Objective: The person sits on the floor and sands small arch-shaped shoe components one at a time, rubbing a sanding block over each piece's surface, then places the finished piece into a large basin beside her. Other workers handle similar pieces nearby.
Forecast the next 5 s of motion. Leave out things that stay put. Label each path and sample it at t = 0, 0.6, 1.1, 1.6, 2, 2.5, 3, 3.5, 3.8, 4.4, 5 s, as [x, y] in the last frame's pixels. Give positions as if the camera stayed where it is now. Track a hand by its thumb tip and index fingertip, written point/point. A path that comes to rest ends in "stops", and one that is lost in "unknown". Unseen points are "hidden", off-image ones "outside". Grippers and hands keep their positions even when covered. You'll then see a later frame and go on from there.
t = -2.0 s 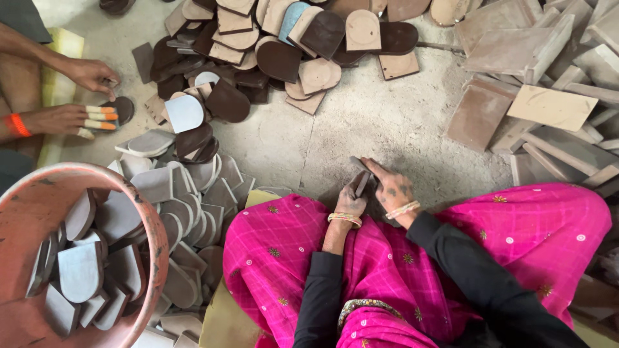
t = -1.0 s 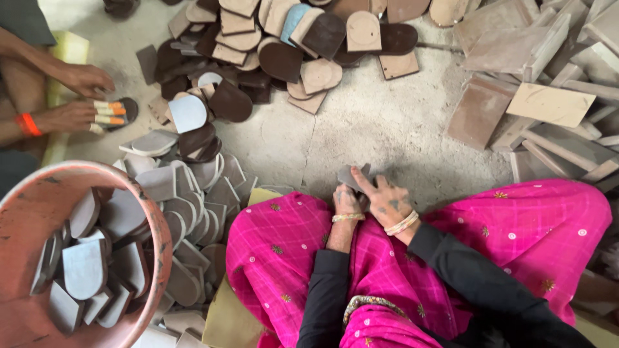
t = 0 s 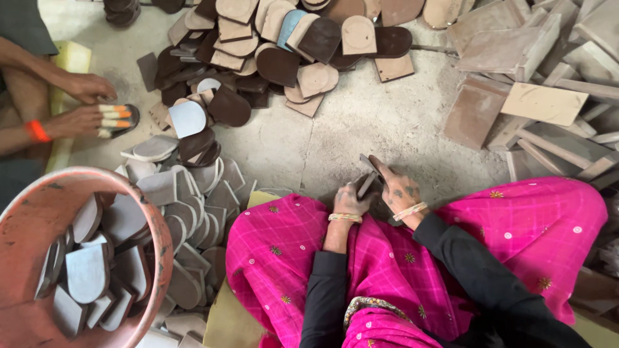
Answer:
dark arch-shaped shoe piece: [367, 185] [366, 187] [360, 189] [365, 188] [362, 186] [366, 183] [368, 186] [367, 187] [367, 187] [368, 184] [358, 167]
small grey sanding block: [369, 164] [357, 176] [367, 170] [352, 182] [351, 184] [382, 166] [367, 177] [367, 169] [363, 174] [369, 166] [371, 165]
left hand: [372, 192]/[368, 174] [368, 197]/[364, 189] [360, 198]/[352, 192] [364, 203]/[359, 195] [359, 201]/[353, 198] [369, 194]/[364, 178] [369, 198]/[369, 185] [373, 197]/[369, 184] [373, 198]/[368, 184] [373, 192]/[373, 181] [332, 161]/[361, 157]
right hand: [388, 181]/[373, 155] [384, 194]/[367, 164] [382, 195]/[367, 164] [382, 199]/[363, 167] [381, 199]/[363, 170] [390, 184]/[385, 161] [390, 198]/[368, 170] [397, 189]/[368, 163] [398, 193]/[372, 171] [391, 188]/[367, 162] [379, 184]/[377, 157]

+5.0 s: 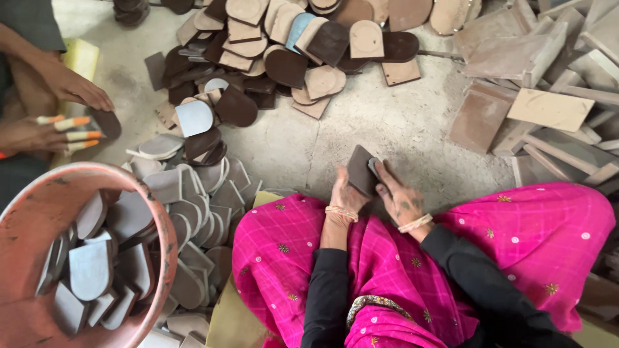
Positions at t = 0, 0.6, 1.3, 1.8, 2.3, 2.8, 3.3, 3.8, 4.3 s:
dark arch-shaped shoe piece: [362, 170] [360, 172] [353, 168] [354, 166] [362, 164] [346, 168] [345, 169] [345, 167] [350, 165]
small grey sanding block: [375, 168] [353, 184] [351, 188] [339, 183] [340, 164] [352, 176] [360, 161] [342, 184] [336, 163]
left hand: [336, 164]/[364, 160] [327, 164]/[353, 144] [316, 167]/[338, 138] [318, 164]/[339, 136] [325, 164]/[344, 139] [315, 168]/[331, 138] [307, 165]/[336, 137] stops
right hand: [383, 187]/[382, 161] [361, 201]/[357, 173] [363, 209]/[352, 183] [354, 207]/[337, 174] [350, 201]/[340, 163] [358, 198]/[356, 163] [365, 201]/[358, 167] [354, 203]/[346, 172] [342, 202]/[336, 165]

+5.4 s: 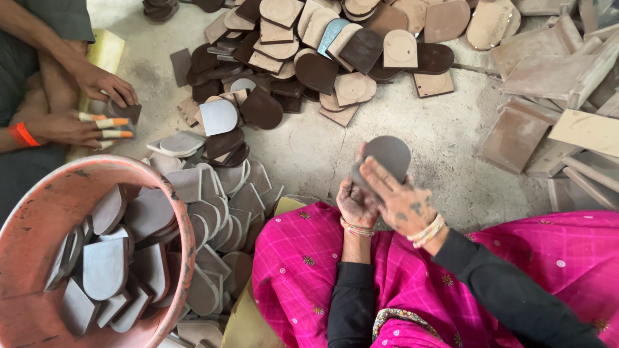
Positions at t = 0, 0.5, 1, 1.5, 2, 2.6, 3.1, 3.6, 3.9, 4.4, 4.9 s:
dark arch-shaped shoe piece: [383, 163] [378, 160] [371, 171] [362, 172] [366, 175] [369, 177] [357, 197] [105, 261] stops
small grey sanding block: [364, 174] [369, 164] [355, 186] [362, 197] [367, 174] [408, 144] [406, 192] [405, 181] [403, 194] [366, 215] [379, 190]
left hand: [345, 173]/[364, 144] [343, 175]/[356, 149] [331, 171]/[353, 139] [326, 179]/[339, 146] [332, 177]/[351, 146] [331, 177]/[349, 146] [323, 183]/[344, 159] [197, 221]/[186, 197] [327, 175]/[336, 161] [330, 175]/[332, 170] [355, 193]/[354, 185]
right hand: [377, 202]/[363, 168] [383, 193]/[370, 160] [365, 215]/[355, 185] [379, 217]/[368, 185] [379, 205]/[373, 168] [418, 163]/[422, 139] [415, 197]/[406, 182] [413, 180]/[411, 174] [405, 191]/[402, 184] [379, 216]/[380, 216] [393, 194]/[386, 192]

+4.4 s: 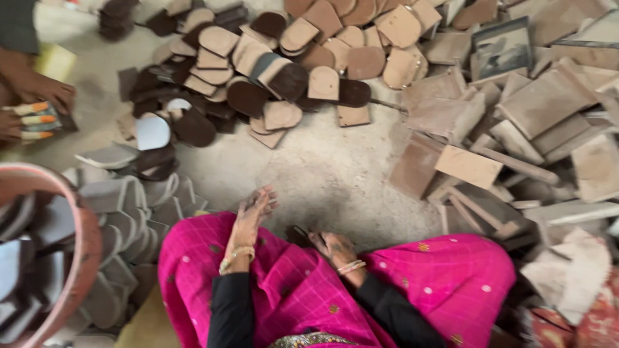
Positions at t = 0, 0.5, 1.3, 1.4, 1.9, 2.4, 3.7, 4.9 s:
small grey sanding block: [302, 233] [314, 210] [319, 220] [318, 220] [315, 221] [311, 222] [344, 192] [341, 195]
dark brown arch-shaped shoe piece: [354, 93] [354, 93] [354, 93] [355, 90] [353, 96] [325, 166] [320, 178] [314, 176]
left hand: [265, 193]/[271, 189] [295, 212]/[296, 204] [343, 124]/[355, 109] [354, 111]/[368, 97] [362, 108]/[377, 101] [332, 175]/[316, 148] [322, 200]/[317, 172] [307, 278]/[322, 270]
right hand: [312, 235]/[317, 234] [324, 214]/[323, 212] [325, 219]/[315, 220] [326, 219]/[317, 221] [321, 221]/[311, 226] [321, 218]/[315, 219] [353, 213]/[352, 189] [339, 208]/[343, 197]

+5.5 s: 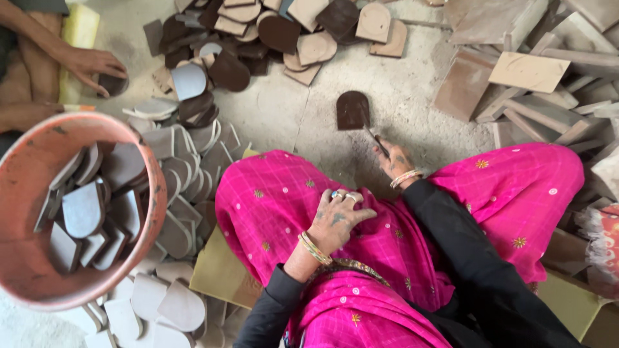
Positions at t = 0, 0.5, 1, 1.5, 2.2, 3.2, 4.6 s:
small grey sanding block: [374, 138] [369, 140] [366, 146] [364, 146] [362, 147] [354, 151] [378, 143]
left hand: [354, 219]/[372, 212] [351, 252]/[360, 248] [339, 241]/[338, 235] [328, 230]/[335, 222] [327, 175]/[320, 173] [370, 200]/[363, 192] [347, 178]/[349, 165]
right hand: [373, 147]/[375, 136] [373, 151]/[373, 140] [369, 156]/[369, 144] [364, 154]/[366, 143] [367, 158]/[364, 144] [356, 159]/[357, 147] [381, 152]/[382, 138]

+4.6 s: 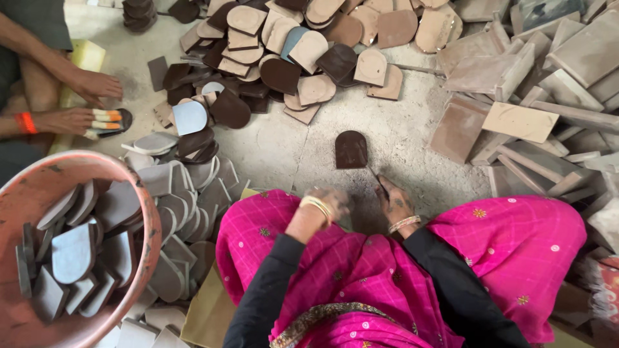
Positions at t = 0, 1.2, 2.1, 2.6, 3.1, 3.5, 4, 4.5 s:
small grey sanding block: [375, 178] [366, 159] [352, 152] [361, 157] [373, 170] [363, 157] [361, 152] [350, 157]
dark brown arch-shaped shoe piece: [351, 150] [354, 160] [360, 168] [359, 167] [362, 170] [359, 167] stops
left hand: [344, 212]/[346, 198] [350, 188]/[337, 158] [349, 192]/[343, 178] [350, 191]/[344, 184] [355, 194]/[346, 183] [355, 195]/[347, 184] [351, 196]/[345, 185] [348, 199]/[344, 187]
right hand: [378, 187]/[378, 173] [371, 181]/[370, 156] [370, 187]/[355, 160] [377, 175]/[365, 147] [394, 195]/[380, 166] [377, 187]/[368, 161] [380, 185]/[364, 163] [373, 186]/[348, 163]

